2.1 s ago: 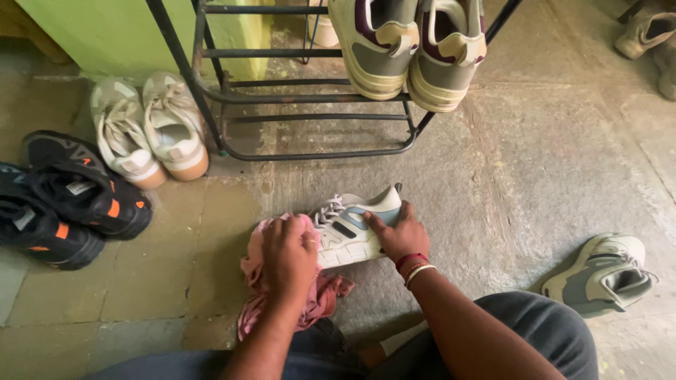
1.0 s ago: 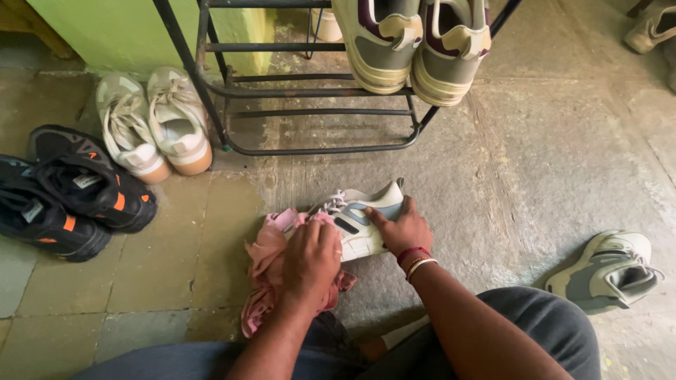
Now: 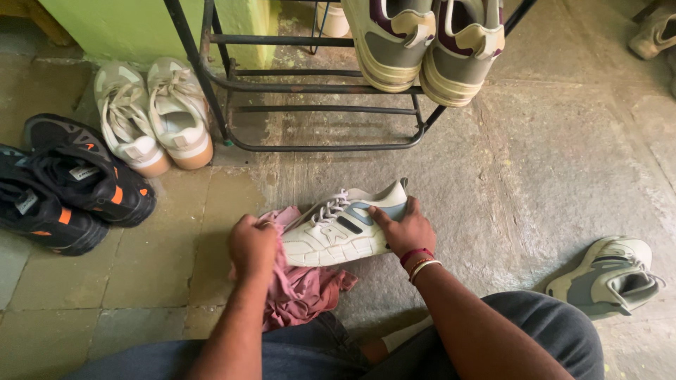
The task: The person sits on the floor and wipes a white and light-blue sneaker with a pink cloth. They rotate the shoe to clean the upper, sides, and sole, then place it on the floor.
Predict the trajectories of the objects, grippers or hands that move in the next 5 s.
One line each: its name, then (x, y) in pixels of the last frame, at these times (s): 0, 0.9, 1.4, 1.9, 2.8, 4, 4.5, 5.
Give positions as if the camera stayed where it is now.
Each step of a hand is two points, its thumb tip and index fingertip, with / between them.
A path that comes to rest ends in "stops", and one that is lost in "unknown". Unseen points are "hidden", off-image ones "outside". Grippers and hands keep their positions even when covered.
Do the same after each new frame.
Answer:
white and light-blue sneaker: (342, 228) (350, 226) (342, 228) (356, 219) (341, 226) (344, 227) stops
pink cloth: (296, 277) (287, 272) (295, 280) (283, 268) (292, 277) (295, 277) (290, 272) (289, 273)
left hand: (268, 223)/(269, 229) (323, 231)/(326, 227) (277, 219)/(276, 219) (353, 236)/(347, 235) (263, 209)/(255, 209) (268, 223)/(255, 232) (323, 227)/(313, 219) (325, 236)/(325, 214)

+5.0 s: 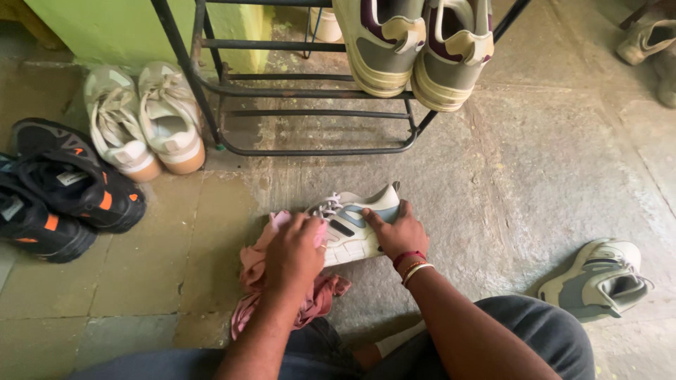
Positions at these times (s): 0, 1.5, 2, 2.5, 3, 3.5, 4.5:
white and light-blue sneaker: (342, 229) (358, 190) (305, 192) (286, 176) (290, 184) (301, 233) (303, 220)
pink cloth: (283, 279) (329, 271) (340, 307) (340, 307) (322, 272) (372, 234) (349, 246)
left hand: (319, 242)/(319, 219) (283, 225)/(296, 224) (326, 284)/(320, 222) (278, 245)/(261, 203) (277, 226)/(259, 220) (273, 226)/(274, 226) (269, 219)/(264, 224)
right hand: (363, 211)/(399, 205) (409, 193)/(408, 199) (349, 221)/(357, 220) (294, 262)/(291, 240) (330, 298)/(324, 265) (394, 211)/(386, 186) (350, 211)/(353, 194)

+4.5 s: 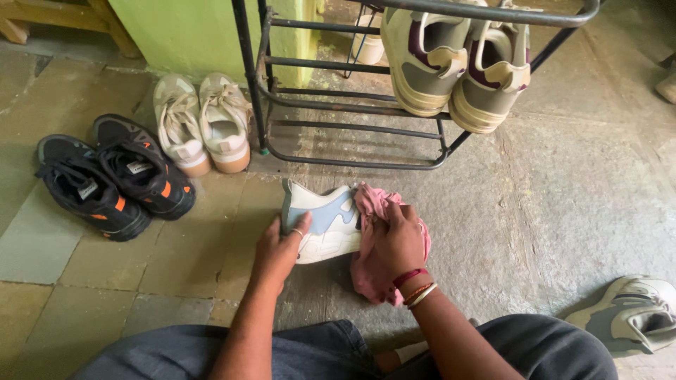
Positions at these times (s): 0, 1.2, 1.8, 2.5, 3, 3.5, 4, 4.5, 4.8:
pink cloth: (378, 249) (347, 275) (341, 276) (363, 271) (342, 278) (362, 273) (357, 275) (344, 276) (347, 275)
left hand: (307, 217)/(300, 223) (288, 205)/(282, 220) (331, 246)/(291, 219) (330, 246)/(300, 222) (320, 242)/(301, 222) (320, 239)/(292, 214) (327, 244)/(285, 213) (333, 251)/(298, 209) (335, 251)/(306, 207)
right hand: (379, 219)/(384, 204) (349, 258)/(354, 240) (334, 266)/(322, 235) (389, 224)/(387, 207) (339, 245)/(336, 220) (397, 221)/(391, 217) (378, 226)/(380, 214) (346, 231)/(337, 220) (360, 222)/(360, 211)

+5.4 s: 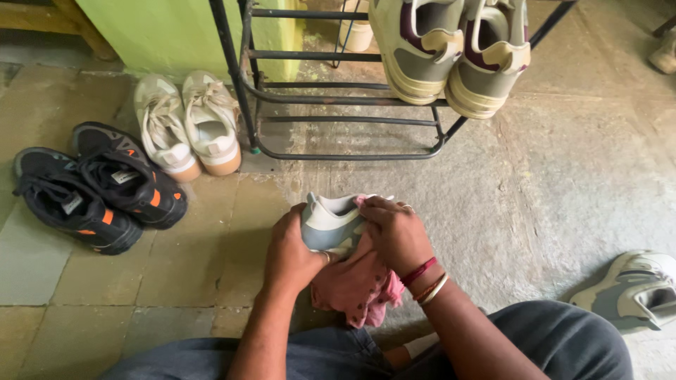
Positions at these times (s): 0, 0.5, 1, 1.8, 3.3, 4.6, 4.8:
white and light-blue sneaker: (338, 224) (336, 221) (338, 226) (338, 221) (331, 207) (327, 213) (328, 213)
pink cloth: (357, 278) (344, 283) (346, 283) (351, 273) (341, 280) (353, 280) (370, 272)
left hand: (338, 251)/(308, 207) (330, 248)/(307, 208) (329, 250)/(308, 211) (333, 230)/(302, 218) (324, 230)/(296, 217) (319, 224)/(274, 222) (315, 221)/(278, 221)
right hand: (368, 224)/(361, 207) (349, 239)/(337, 222) (358, 224)/(354, 214) (379, 207)/(376, 187) (352, 235)/(337, 214) (367, 230)/(359, 221) (398, 207)/(394, 200)

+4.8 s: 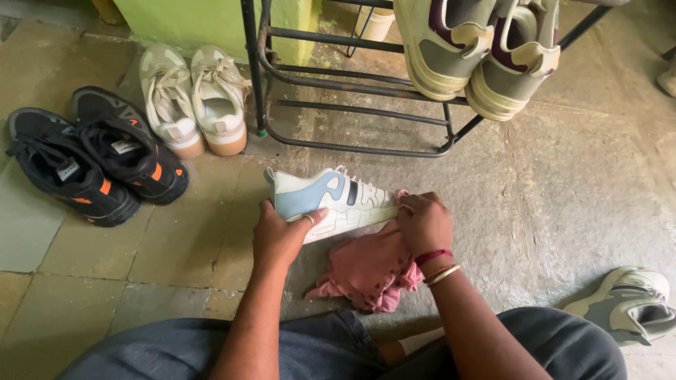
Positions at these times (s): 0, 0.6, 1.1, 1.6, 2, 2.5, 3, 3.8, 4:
white and light-blue sneaker: (334, 204) (339, 208) (347, 201) (339, 206) (347, 203) (343, 201) (357, 203) (347, 212) (337, 212)
pink cloth: (370, 266) (355, 270) (327, 288) (343, 276) (334, 286) (341, 283) (330, 287) (358, 267) (347, 271)
left hand: (321, 210)/(282, 207) (309, 200)/(307, 199) (316, 196)/(309, 204) (306, 193)/(307, 200) (302, 192)/(306, 198) (315, 195)/(310, 198) (322, 200)/(315, 205) (330, 218)/(320, 207) (333, 228)/(319, 211)
right hand: (403, 204)/(400, 197) (376, 219)/(370, 214) (326, 251)/(317, 234) (361, 218)/(358, 209) (336, 236)/(332, 221) (349, 218)/(347, 216) (330, 247)/(324, 237) (391, 204)/(392, 201) (373, 206)/(373, 200)

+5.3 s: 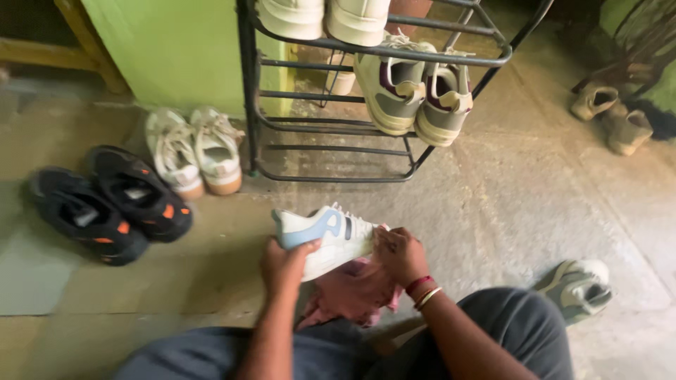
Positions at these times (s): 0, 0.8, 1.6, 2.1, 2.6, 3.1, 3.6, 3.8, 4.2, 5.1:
pink cloth: (353, 289) (333, 301) (353, 301) (356, 301) (358, 303) (349, 306) (355, 305) (354, 305) (343, 308) (353, 299)
left hand: (316, 244)/(298, 241) (299, 260)/(271, 239) (306, 263)/(283, 258) (316, 270)/(298, 256) (314, 263)/(296, 257) (320, 267)/(302, 255) (309, 259)/(295, 253) (308, 259)/(294, 252) (316, 263)/(300, 248) (316, 265)/(300, 247)
right hand: (380, 243)/(378, 232) (362, 253)/(363, 256) (371, 259)/(371, 233) (378, 263)/(375, 241) (375, 261)/(370, 243) (346, 285)/(340, 256) (371, 262)/(364, 243) (371, 260)/(366, 241) (346, 280)/(336, 260) (364, 263)/(364, 247)

